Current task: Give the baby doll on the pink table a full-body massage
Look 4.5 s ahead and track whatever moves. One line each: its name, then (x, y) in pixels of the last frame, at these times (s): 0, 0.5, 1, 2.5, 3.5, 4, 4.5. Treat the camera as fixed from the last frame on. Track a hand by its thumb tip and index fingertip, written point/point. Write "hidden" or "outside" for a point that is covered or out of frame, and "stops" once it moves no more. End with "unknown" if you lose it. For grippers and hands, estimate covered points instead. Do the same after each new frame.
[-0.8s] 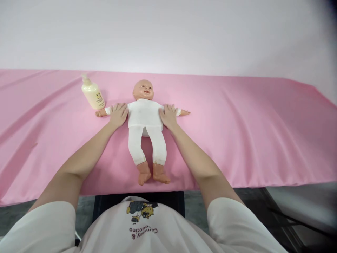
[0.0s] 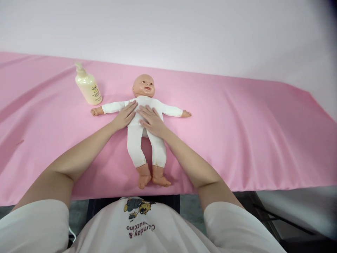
left hand: (135, 111)/(138, 103) (127, 107)/(127, 102) (132, 110)/(133, 102) (132, 111)/(134, 106) (131, 112)/(127, 116) (133, 113)/(124, 102) (127, 102)/(123, 94)
right hand: (138, 121)/(135, 110) (163, 106)/(164, 103) (155, 110)/(154, 101) (155, 110)/(153, 104) (160, 110)/(164, 110) (171, 102)/(175, 97) (173, 101)/(177, 99)

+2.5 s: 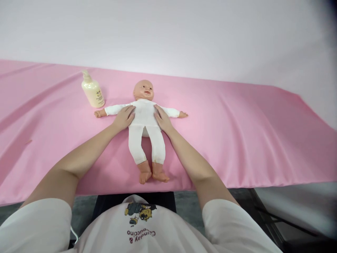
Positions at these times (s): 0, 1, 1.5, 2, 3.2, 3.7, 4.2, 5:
left hand: (133, 113)/(135, 109) (132, 114)/(128, 118) (134, 115)/(125, 105) (128, 105)/(124, 97) (132, 112)/(135, 103) (131, 107)/(122, 101) (126, 103)/(116, 93) (132, 107)/(130, 97)
right hand: (154, 112)/(153, 107) (160, 112)/(163, 113) (169, 105)/(173, 100) (171, 104)/(175, 102) (161, 112)/(158, 104) (166, 106)/(180, 100) (167, 108)/(176, 96) (159, 111)/(162, 104)

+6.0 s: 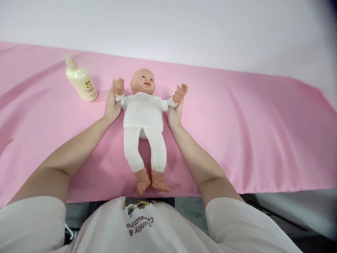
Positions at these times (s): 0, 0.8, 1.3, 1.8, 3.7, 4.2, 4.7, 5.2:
left hand: (124, 97)/(118, 82) (123, 96)/(118, 90) unknown
right hand: (167, 103)/(173, 89) (166, 102)/(171, 95) (170, 101)/(177, 94) (164, 104)/(167, 90) (161, 105)/(168, 89) (161, 108)/(160, 95) (165, 104)/(174, 91) unknown

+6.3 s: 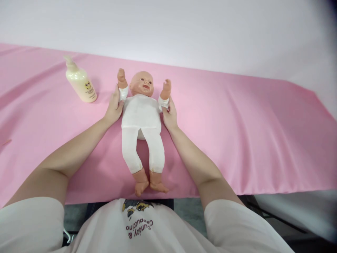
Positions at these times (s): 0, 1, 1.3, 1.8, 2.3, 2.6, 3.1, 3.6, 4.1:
left hand: (125, 101)/(121, 86) (123, 102)/(122, 99) (123, 104)/(124, 95) (122, 106)/(124, 101) (124, 101)/(119, 90) (126, 101)/(121, 89) (126, 102)/(121, 87) (124, 106)/(127, 100) (125, 106)/(123, 94)
right hand: (162, 104)/(165, 93) (160, 105)/(167, 96) (160, 106)/(165, 97) (163, 105)/(164, 106) (163, 103)/(164, 98) (162, 104)/(168, 95) (161, 105)/(166, 94) (161, 109)/(165, 101) (164, 107)/(164, 103)

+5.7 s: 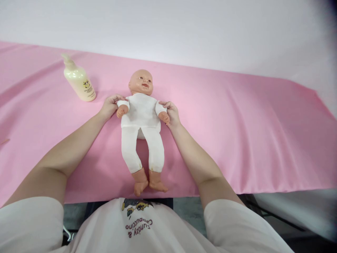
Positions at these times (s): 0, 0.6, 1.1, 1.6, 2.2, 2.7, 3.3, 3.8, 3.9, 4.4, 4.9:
left hand: (124, 106)/(123, 102) (123, 100)/(121, 92) (124, 100)/(122, 92) (125, 107)/(122, 101) (124, 100)/(120, 92) (124, 100)/(120, 90) (126, 103)/(121, 90) (125, 104)/(121, 90) (125, 103)/(120, 90) (129, 106)/(125, 101) unknown
right hand: (161, 107)/(164, 108) (163, 103)/(163, 100) (162, 103)/(162, 101) (159, 106)/(161, 105) (162, 102)/(164, 95) (162, 102)/(160, 98) (159, 104)/(159, 98) (158, 104)/(160, 95) (158, 104)/(160, 95) (159, 106)/(160, 103) (163, 102)/(166, 94)

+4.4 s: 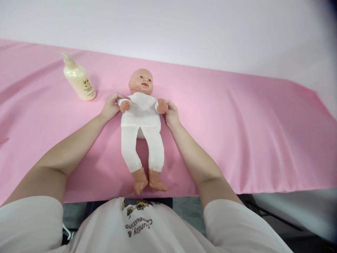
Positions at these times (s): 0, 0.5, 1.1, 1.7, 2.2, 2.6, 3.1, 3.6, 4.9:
right hand: (160, 106)/(160, 103) (163, 101)/(167, 93) (160, 102)/(164, 93) (160, 103)/(163, 94) (160, 104)/(163, 93) (161, 108)/(165, 106) (162, 107)/(168, 110) (161, 106)/(166, 108) (161, 103)/(164, 97)

